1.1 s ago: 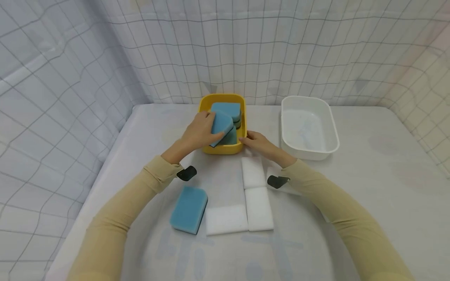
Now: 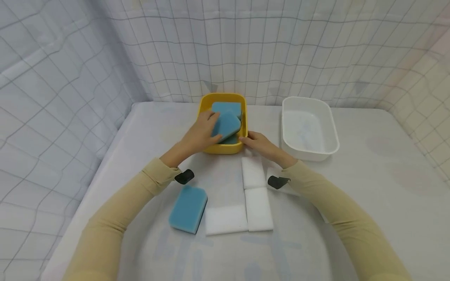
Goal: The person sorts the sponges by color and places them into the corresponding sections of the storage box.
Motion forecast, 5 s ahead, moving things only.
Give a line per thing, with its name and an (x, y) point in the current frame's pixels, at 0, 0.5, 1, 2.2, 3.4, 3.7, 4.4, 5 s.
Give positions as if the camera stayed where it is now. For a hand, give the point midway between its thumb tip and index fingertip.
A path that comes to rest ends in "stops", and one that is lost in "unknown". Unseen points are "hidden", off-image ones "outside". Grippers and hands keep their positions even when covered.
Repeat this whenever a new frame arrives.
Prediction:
blue sponge: (188, 209) (188, 209) (188, 209) (188, 209) (190, 210) (190, 210) (190, 209) (192, 200)
left hand: (213, 124) (208, 128) (204, 137) (199, 173) (188, 202) (187, 207) (186, 206) (188, 197)

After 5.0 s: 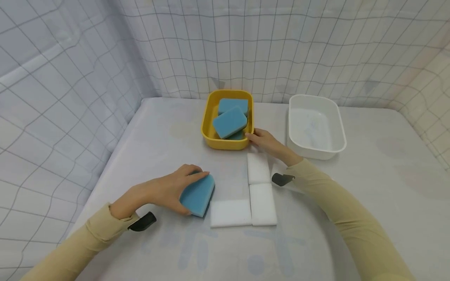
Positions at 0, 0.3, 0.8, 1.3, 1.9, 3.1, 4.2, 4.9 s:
blue sponge: (198, 194) (200, 185) (206, 162) (214, 143) (219, 131) (221, 124) stops
left hand: (194, 192) (195, 183) (202, 160) (209, 142) (214, 130) (216, 122) (219, 139) (227, 197)
right hand: (239, 133) (238, 134) (238, 133) (239, 134) (239, 134) (240, 134) (262, 128) (325, 116)

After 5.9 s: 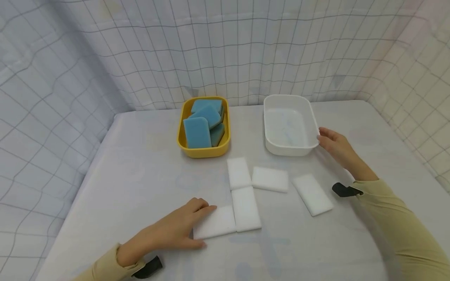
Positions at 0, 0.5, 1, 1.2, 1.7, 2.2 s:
white sponge: (214, 222) (211, 222) (207, 220) (204, 216) (214, 194) (227, 175)
left hand: (206, 224) (201, 222) (195, 218) (192, 216) (203, 194) (216, 175)

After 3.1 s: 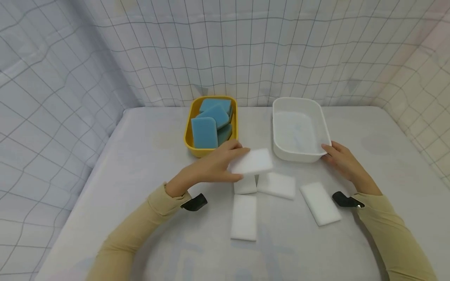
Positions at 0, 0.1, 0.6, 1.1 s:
white sponge: (251, 162) (253, 160) (264, 152) (271, 145)
left hand: (239, 163) (241, 162) (252, 153) (260, 144)

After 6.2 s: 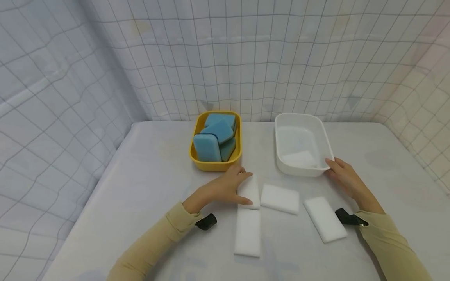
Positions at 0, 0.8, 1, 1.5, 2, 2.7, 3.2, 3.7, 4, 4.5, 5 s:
white sponge: (248, 191) (249, 192) (249, 192) (249, 193) (250, 192) (256, 185) (269, 174) (278, 168) (283, 166) (291, 163) (295, 161)
left hand: (245, 188) (244, 191) (245, 191) (244, 192) (244, 192) (251, 183) (262, 173) (272, 166) (276, 164) (285, 163) (288, 160)

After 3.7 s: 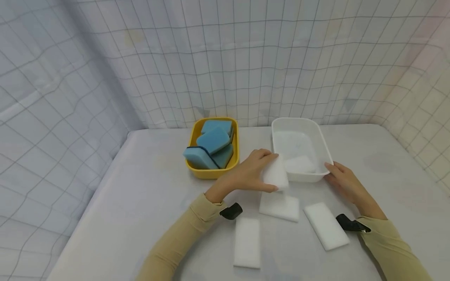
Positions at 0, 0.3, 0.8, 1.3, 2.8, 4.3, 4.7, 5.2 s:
white sponge: (276, 173) (280, 171) (289, 168) (293, 166) (291, 155) stops
left hand: (270, 172) (274, 169) (283, 168) (286, 165) (286, 154) (275, 174) (271, 186) (266, 203)

